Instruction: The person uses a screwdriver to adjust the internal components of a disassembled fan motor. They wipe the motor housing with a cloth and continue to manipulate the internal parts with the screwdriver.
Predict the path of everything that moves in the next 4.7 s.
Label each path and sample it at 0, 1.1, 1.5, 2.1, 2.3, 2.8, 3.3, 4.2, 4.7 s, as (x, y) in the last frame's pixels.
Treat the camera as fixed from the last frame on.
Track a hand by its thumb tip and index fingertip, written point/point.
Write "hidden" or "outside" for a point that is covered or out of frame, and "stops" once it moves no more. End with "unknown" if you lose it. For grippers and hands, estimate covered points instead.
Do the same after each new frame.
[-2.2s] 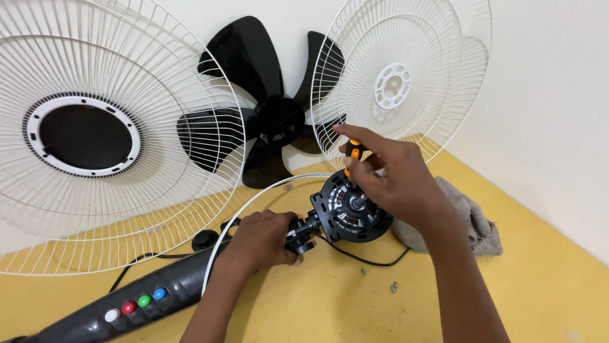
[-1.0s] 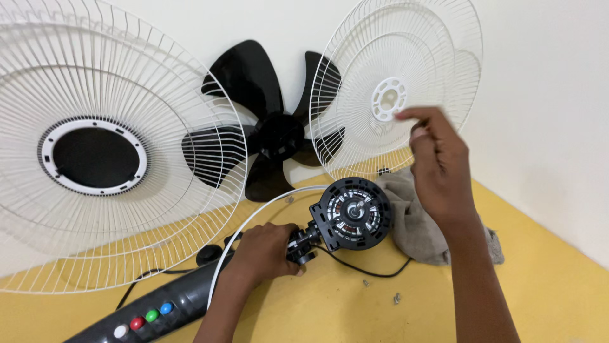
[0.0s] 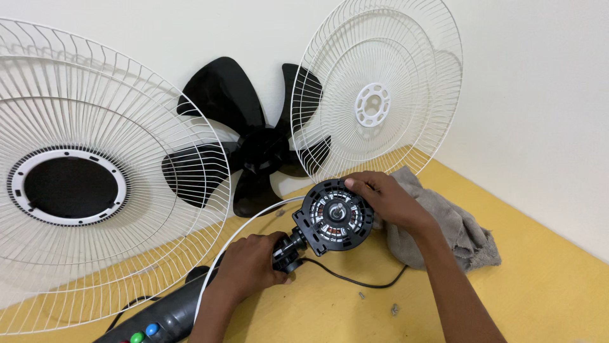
left hand: (289, 284)/(284, 242) (350, 299)/(361, 297) (383, 313)/(380, 309) (348, 181)/(343, 177) (345, 188)/(343, 182) (348, 195)/(347, 188) (346, 191)/(348, 190) (343, 197)/(344, 187) (344, 197)/(349, 172)

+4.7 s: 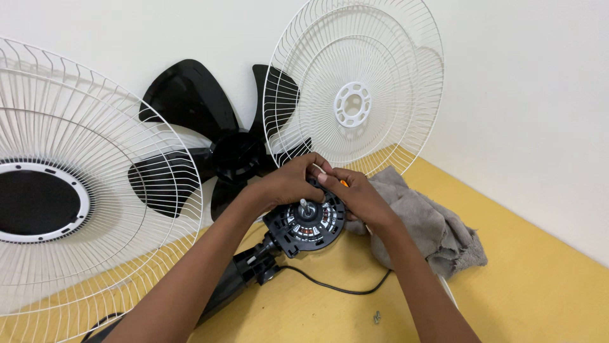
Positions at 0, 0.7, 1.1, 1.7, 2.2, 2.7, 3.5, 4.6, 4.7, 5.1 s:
orange and black screwdriver: (344, 183) (343, 179) (365, 148) (317, 164) (313, 169) (308, 165) (309, 175) (303, 176) (299, 176) (307, 171)
left hand: (321, 201)/(327, 175) (294, 270)/(264, 202) (301, 252)/(263, 200) (298, 252)/(262, 198) (298, 252)/(264, 198) (299, 252)/(263, 199) (298, 252)/(263, 198) (303, 255)/(263, 197) stops
right hand: (321, 177)/(316, 188) (315, 179)/(321, 183) (352, 146)/(359, 107) (313, 168)/(310, 147) (300, 180)/(313, 157) (306, 172)/(303, 141) (299, 178)/(298, 155) (303, 180)/(295, 154) (301, 180)/(291, 155) (305, 172)/(299, 149)

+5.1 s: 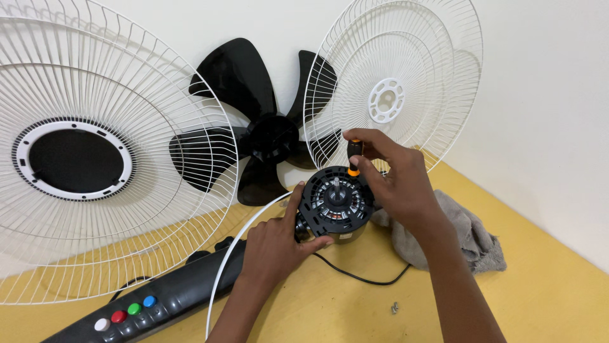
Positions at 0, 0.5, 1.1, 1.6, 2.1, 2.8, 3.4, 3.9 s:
right hand: (352, 159)/(349, 135) (343, 161)/(362, 137) (344, 159)/(364, 140) (352, 161)/(352, 135) (348, 160)/(345, 131) (344, 167)/(341, 129) (346, 163)/(346, 137) (350, 160)/(348, 136)

